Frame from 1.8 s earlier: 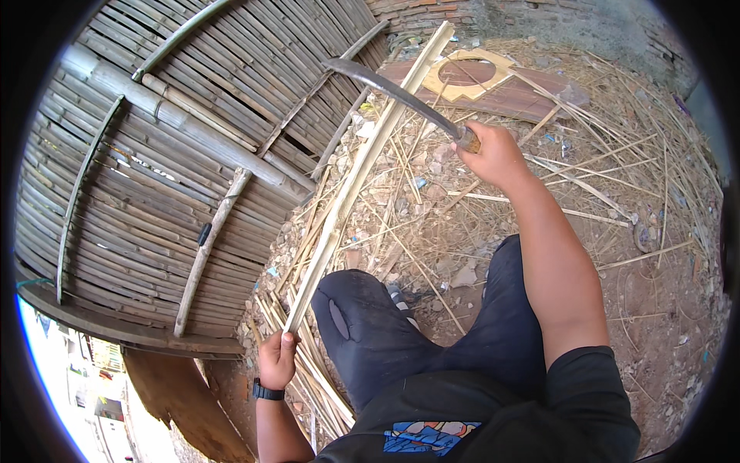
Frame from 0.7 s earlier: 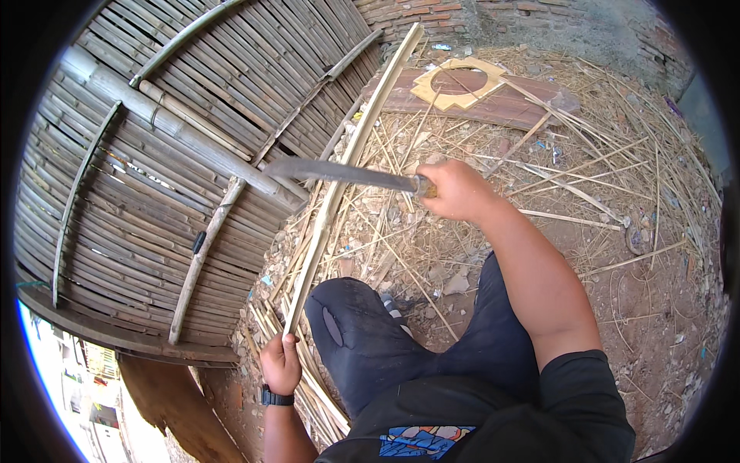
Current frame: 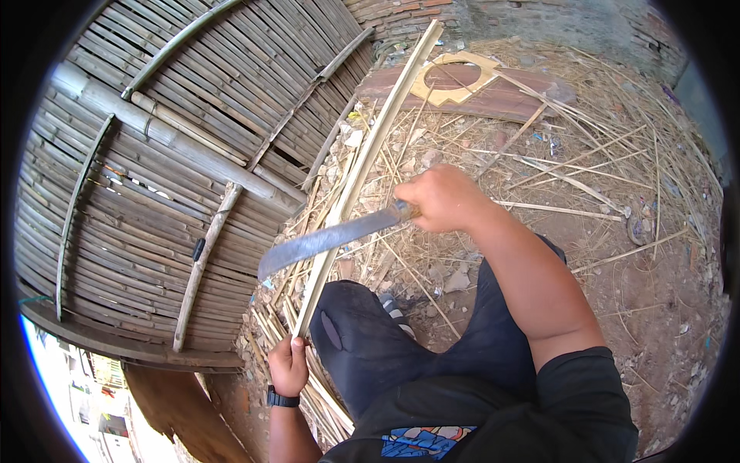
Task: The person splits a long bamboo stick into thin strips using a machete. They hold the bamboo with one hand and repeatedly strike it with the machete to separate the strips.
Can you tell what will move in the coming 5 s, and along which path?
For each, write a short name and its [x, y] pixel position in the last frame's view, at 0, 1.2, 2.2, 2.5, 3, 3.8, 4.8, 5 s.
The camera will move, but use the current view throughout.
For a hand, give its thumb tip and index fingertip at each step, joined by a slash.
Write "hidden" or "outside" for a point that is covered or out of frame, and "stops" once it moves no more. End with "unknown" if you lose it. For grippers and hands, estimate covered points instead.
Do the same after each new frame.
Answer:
machete with wooden handle: [353, 230] [399, 127] [393, 133] [372, 171] [400, 142] [426, 108] [420, 117] [402, 126]
long split bamboo stick: [353, 185] [343, 201] [345, 192] [341, 208] [347, 220] [359, 227] [350, 225] [353, 225]
left hand: [297, 336]/[304, 343] [279, 349]/[277, 351] [285, 348]/[287, 355] [277, 358]/[280, 366] [272, 370]/[273, 374] [275, 373]/[285, 385] [271, 371]/[274, 378] [274, 369]/[277, 375]
right hand: [413, 215]/[407, 201] [433, 175]/[435, 163] [432, 177]/[433, 169] [432, 188]/[430, 174] [451, 165]/[451, 147] [460, 155]/[461, 140] [456, 158]/[460, 144] [436, 166]/[445, 152]

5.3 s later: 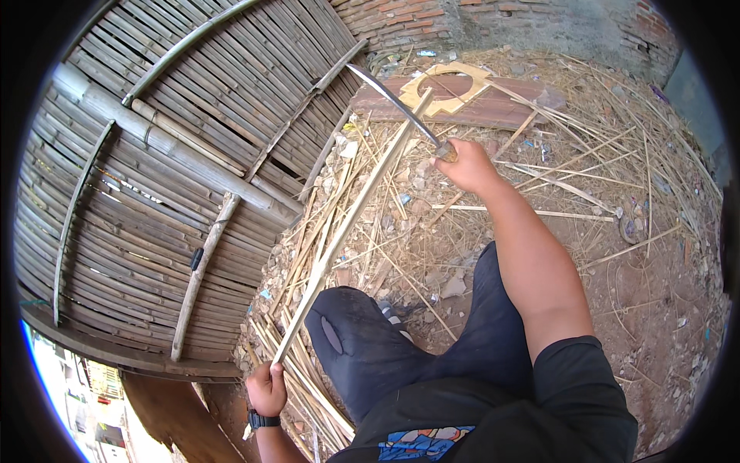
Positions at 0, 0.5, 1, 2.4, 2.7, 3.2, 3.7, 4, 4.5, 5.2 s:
machete with wooden handle: [414, 118] [435, 108] [386, 98] [458, 105] [394, 113] [364, 171] [350, 217] [368, 216] [434, 101] [240, 24]
long split bamboo stick: [347, 226] [340, 209] [367, 154] [411, 167] [426, 116] [392, 121] [342, 122] [309, 123] [302, 128] [309, 128]
left hand: [278, 363]/[280, 371] [280, 354]/[286, 365] [308, 249]/[322, 275] [264, 258]/[264, 268] [251, 229]/[230, 222] [280, 63]/[249, 48] [293, 42]/[287, 39] [252, 40]/[243, 43] [257, 85]/[247, 86] [285, 78]/[275, 83]
right hand: [434, 164]/[442, 160] [449, 154]/[458, 148] [374, 168]/[377, 167] [426, 134]/[429, 143] [397, 154]/[411, 150] [395, 195]/[402, 180] [390, 223]/[387, 206] [416, 222]/[413, 200] [473, 149]/[482, 149] [272, 46]/[294, 81]

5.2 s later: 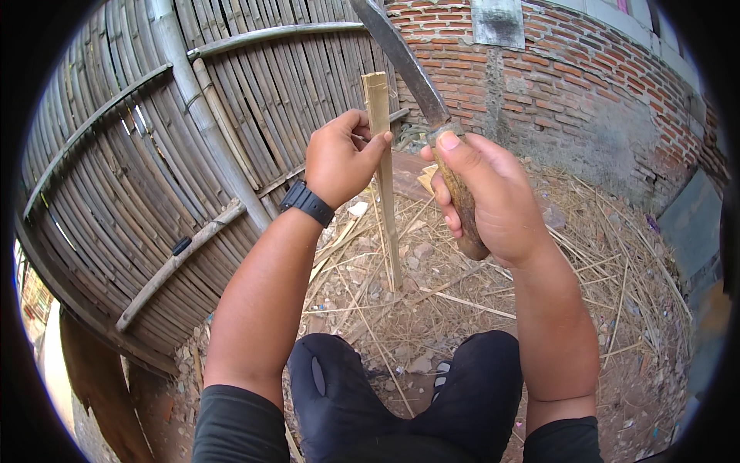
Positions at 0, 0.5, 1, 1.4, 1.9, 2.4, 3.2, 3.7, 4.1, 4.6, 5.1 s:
machete with wooden handle: [419, 87] [396, 100] [330, 122] [304, 145] [289, 161] [299, 159] [302, 163] [296, 167] [281, 152] [193, 162] [176, 174]
long split bamboo stick: [385, 191] [381, 194] [328, 137] [356, 228] [349, 199] [359, 196] [361, 200] [360, 200] [348, 205] [358, 251] [345, 249]
left hand: [387, 138]/[372, 135] [372, 139]/[350, 128] [329, 169]/[366, 177] [309, 184]/[344, 202] [260, 221]/[301, 226] [261, 219]/[302, 225] [262, 223]/[300, 231] [258, 225]/[299, 232] [243, 208]/[279, 219] [168, 231]/[201, 227] [153, 244]/[188, 243]
right hand: [445, 133]/[426, 161] [417, 154]/[411, 168] [344, 204]/[410, 134] [384, 189]/[405, 157] [334, 209]/[349, 199] [345, 207]/[363, 204] [345, 208]/[364, 205] [343, 209]/[363, 204] [364, 224]/[387, 199] [523, 387]/[532, 386] [504, 354]/[511, 349]

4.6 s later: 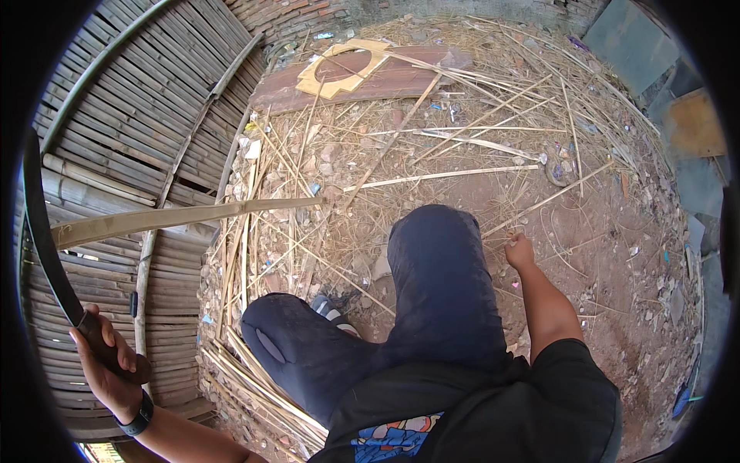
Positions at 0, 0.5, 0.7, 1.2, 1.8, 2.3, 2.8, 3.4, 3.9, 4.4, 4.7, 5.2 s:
machete with wooden handle: [52, 266] [52, 285] [57, 290] [69, 276] [78, 268] hidden [70, 122] [100, 99] [278, 175] [259, 228] [238, 247] [221, 250]
long split bamboo stick: [220, 211] [211, 216] [206, 216] [182, 207] [208, 154] [163, 194] [112, 198] [111, 206] [166, 237] [167, 237] [179, 252] [193, 253]
left hand: [74, 331]/[90, 303] [76, 348]/[93, 323] [77, 344]/[95, 316] [77, 322]/[101, 295] [93, 323]/[115, 285] [41, 196]/[76, 166] [66, 165]/[95, 152] [65, 167]/[93, 153] [76, 224]/[58, 208] [56, 300]/[61, 249] [57, 320]/[72, 285] [60, 312]/[74, 279]
right hand: [504, 245]/[514, 240] [465, 219]/[470, 210] [388, 177]/[386, 163] [188, 234]/[187, 204] [200, 181]/[216, 159] [198, 204]/[212, 180] [148, 253]/[143, 187] [131, 247]/[116, 190] [308, 233]/[315, 221] [295, 269]/[302, 254] [284, 284]/[289, 268] [270, 284]/[277, 272]

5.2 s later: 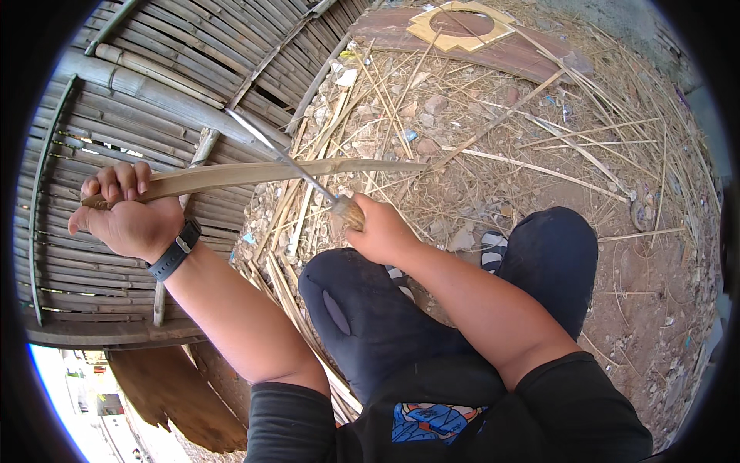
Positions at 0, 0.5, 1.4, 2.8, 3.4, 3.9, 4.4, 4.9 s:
machete with wooden handle: [303, 175] [291, 191] [390, 189] [357, 204] [339, 194] [414, 196] [423, 206] [404, 201]
long split bamboo stick: [277, 171] [277, 175] [277, 184] [286, 190] [289, 198] [294, 197] [286, 211] [263, 204]
left hand: [67, 227]/[96, 182] [72, 220]/[98, 195] [88, 235]/[111, 213] [94, 244]/[115, 227] [102, 264]/[119, 248] [102, 271]/[123, 248] [97, 273]/[115, 260] [70, 264]/[89, 249]
right hand: [353, 229]/[363, 217] [345, 241]/[349, 226] [400, 228]/[405, 218] [367, 239]/[371, 228] [367, 245]/[371, 236] [413, 234]/[418, 232] [426, 237]/[430, 233] [405, 235]/[410, 239]

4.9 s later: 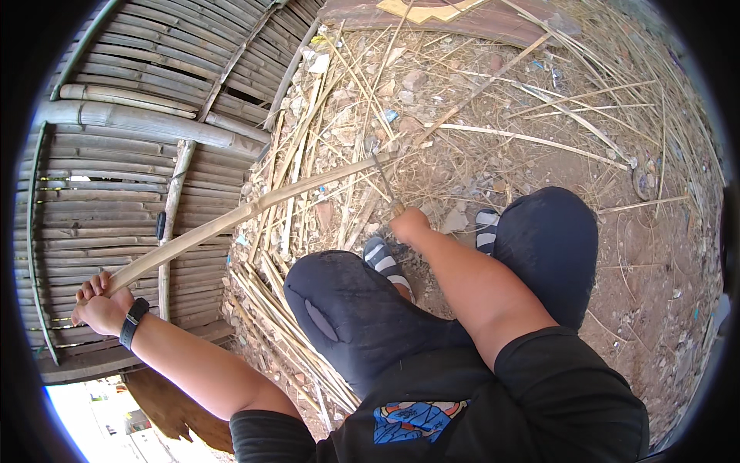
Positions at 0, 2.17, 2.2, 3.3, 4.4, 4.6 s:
machete with wooden handle: [387, 188] [369, 189] [373, 192] [428, 185] [338, 189] [428, 186]
long split bamboo stick: [239, 214] [250, 203] [251, 202] [261, 202] [263, 201] [269, 206]
left hand: [70, 312]/[83, 294] [67, 275]/[82, 266] [67, 273]/[83, 263] [88, 263]/[103, 253] [82, 271]/[99, 256] [92, 279]/[109, 262]
right hand: [392, 224]/[399, 226] [396, 232]/[404, 220] [399, 234]/[407, 223] [430, 222]/[437, 222] [381, 226]/[385, 215] [422, 225]/[429, 222]

